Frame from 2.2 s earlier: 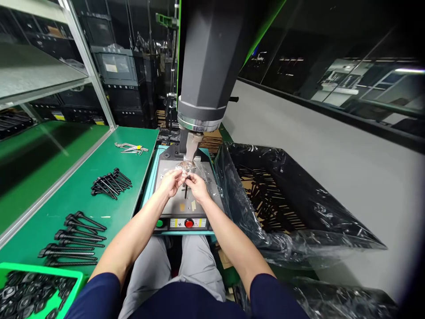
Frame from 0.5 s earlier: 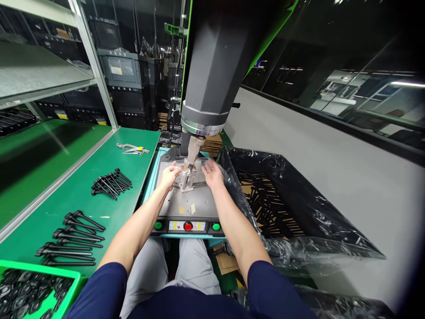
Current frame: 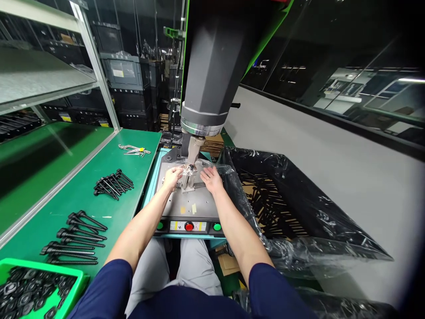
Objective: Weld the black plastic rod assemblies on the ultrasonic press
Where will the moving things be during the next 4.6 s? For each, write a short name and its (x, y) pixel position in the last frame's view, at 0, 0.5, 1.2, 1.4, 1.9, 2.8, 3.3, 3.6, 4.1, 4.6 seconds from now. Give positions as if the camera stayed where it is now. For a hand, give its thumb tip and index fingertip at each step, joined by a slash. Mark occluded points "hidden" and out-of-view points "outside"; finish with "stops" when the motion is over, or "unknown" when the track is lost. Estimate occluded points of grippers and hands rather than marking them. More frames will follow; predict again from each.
black plastic rod: (189, 176) (189, 176) (189, 176) (189, 176) (189, 176) (189, 176) (189, 176) (189, 176) (189, 176) (190, 200)
clear plastic film: (197, 170) (196, 172) (196, 171) (196, 171) (196, 171) (196, 171) (196, 171) (196, 171) (193, 168) (190, 176)
left hand: (184, 169)/(181, 171) (182, 167)/(180, 170) (155, 225)/(145, 213) (158, 224)/(151, 214) (157, 224)/(149, 215) (181, 187)/(174, 176) (184, 172)/(182, 168) (180, 165)/(181, 163) (180, 165)/(180, 163) (181, 197)/(179, 195)
right hand: (212, 166)/(208, 169) (207, 166)/(204, 172) (217, 222)/(224, 211) (217, 226)/(224, 213) (218, 226)/(225, 214) (217, 225)/(224, 214) (212, 203)/(210, 201) (193, 178)/(194, 171) (195, 169)/(194, 166) (197, 186)/(195, 180)

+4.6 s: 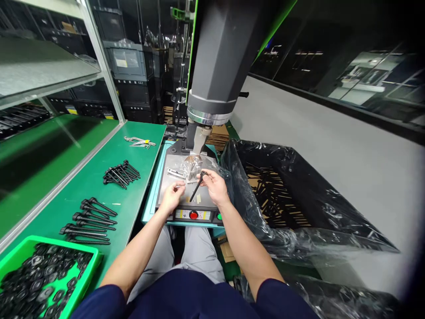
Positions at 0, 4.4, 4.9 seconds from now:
black plastic rod: (197, 187) (174, 239) (175, 235)
clear plastic film: (195, 167) (160, 176) (160, 176)
left hand: (186, 186)/(185, 185) (172, 240)/(175, 233) (172, 235)/(175, 228)

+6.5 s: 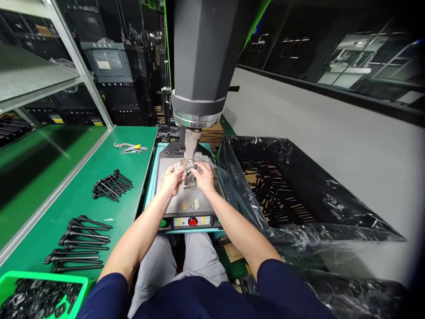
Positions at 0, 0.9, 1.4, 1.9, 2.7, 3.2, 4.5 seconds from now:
clear plastic film: (196, 169) (190, 167) (195, 172) (195, 172) (195, 172) (195, 172) (189, 164)
left hand: (185, 167)/(180, 164) (186, 169)/(176, 161) (191, 176)/(178, 166) (163, 205)/(155, 197) (161, 222)/(153, 212) (158, 215)/(151, 209) (181, 164)/(180, 162)
right hand: (192, 170)/(192, 164) (188, 164)/(189, 159) (203, 164)/(204, 166) (221, 202)/(224, 199) (224, 220)/(230, 208) (224, 219)/(230, 209) (190, 160)/(188, 158)

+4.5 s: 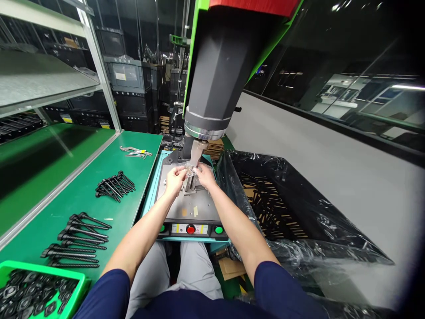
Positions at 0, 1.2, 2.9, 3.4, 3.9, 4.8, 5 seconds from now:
black plastic rod: (192, 179) (143, 199) hidden hidden hidden hidden hidden
clear plastic film: (193, 171) (197, 183) stops
black plastic rod: hidden hidden hidden hidden (253, 267) (188, 238) (189, 237)
small black plastic cap: hidden hidden hidden (129, 241) (177, 224) (183, 230) (185, 229)
left hand: (186, 170)/(185, 168) (151, 207)/(152, 208) (54, 306)/outside (134, 243)/(135, 239) (177, 228)/(177, 222) (180, 228)/(180, 230) (182, 228)/(180, 230)
right hand: (194, 168)/(192, 166) (182, 212)/(181, 199) unknown

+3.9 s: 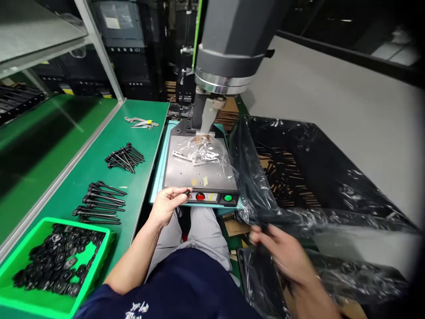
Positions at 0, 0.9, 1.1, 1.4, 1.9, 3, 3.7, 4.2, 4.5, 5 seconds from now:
black plastic rod: (264, 230) (196, 204) (197, 203) (197, 201) (199, 203) (206, 158) (204, 145) (204, 144) (203, 146) (201, 147)
small black plastic cap: (187, 191) (192, 197) (193, 196) (194, 195) (197, 199) (209, 145) (203, 138) stops
left hand: (187, 195)/(187, 190) (191, 196)/(190, 197) (193, 195)/(190, 197) (196, 195)/(193, 195) (198, 199)/(197, 198) (204, 149)/(192, 140) (204, 147)/(191, 139) (203, 148)/(192, 140) (204, 150)/(193, 140) (198, 154)/(187, 149)
right hand: (243, 222)/(244, 227) (195, 204)/(196, 214) (197, 204)/(199, 215) (200, 202)/(195, 201) (201, 204)/(201, 210) (208, 147)/(209, 140) (205, 138)/(203, 136) (204, 137)/(202, 138) (202, 139)/(203, 136) (215, 174)/(215, 173)

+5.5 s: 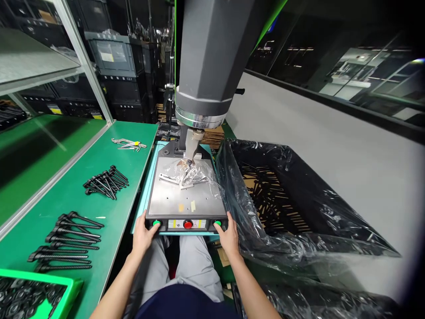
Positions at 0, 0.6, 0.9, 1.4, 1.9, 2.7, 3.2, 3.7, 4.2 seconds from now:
black plastic rod: (188, 170) (188, 170) (188, 170) (188, 170) (190, 171) (186, 212) (171, 213) (70, 241) (71, 238)
small black plastic cap: (190, 162) hidden hidden hidden (191, 165) (188, 204) (171, 203) (53, 236) (53, 234)
left hand: (157, 223)/(148, 210) (157, 223)/(149, 210) (153, 214)/(146, 206) (184, 179)/(179, 177) (185, 172)/(180, 170) (176, 185)/(171, 181) (174, 230)/(173, 228) (81, 232)/(83, 238) (99, 242)/(89, 240)
right hand: (217, 223)/(227, 212) (219, 223)/(228, 212) (218, 223)/(228, 212) (193, 198)/(189, 192) (190, 167)/(190, 159) (186, 210)/(186, 202) (170, 209)/(172, 197) (164, 225)/(165, 218) (168, 232)/(168, 227)

